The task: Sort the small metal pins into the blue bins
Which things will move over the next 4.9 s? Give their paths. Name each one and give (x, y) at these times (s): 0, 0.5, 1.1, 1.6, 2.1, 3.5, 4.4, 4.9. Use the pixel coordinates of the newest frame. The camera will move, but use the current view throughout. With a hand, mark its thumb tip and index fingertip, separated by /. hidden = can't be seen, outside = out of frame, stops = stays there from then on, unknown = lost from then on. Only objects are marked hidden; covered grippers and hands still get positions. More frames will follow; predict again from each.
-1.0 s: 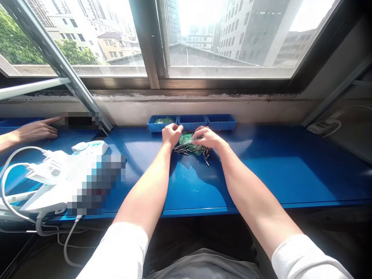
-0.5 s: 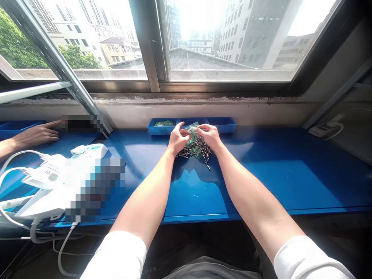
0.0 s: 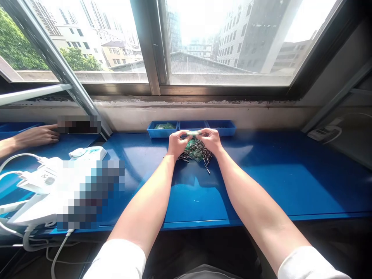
small green circuit board: (192, 133) (192, 126) (171, 126) hidden hidden hidden hidden hidden
left hand: (190, 136)/(191, 133) (188, 132)/(189, 131) (175, 130)/(171, 124) (186, 139)/(187, 138) (190, 142)/(192, 141) (187, 133)/(187, 134) (186, 137)/(184, 136) (187, 139)/(185, 138)
right hand: (196, 134)/(196, 133) (196, 133)/(197, 131) (203, 132)/(203, 130) (201, 140)/(198, 139) (196, 144)/(194, 143) (198, 133)/(197, 132) (203, 138)/(203, 130) (195, 141)/(195, 142)

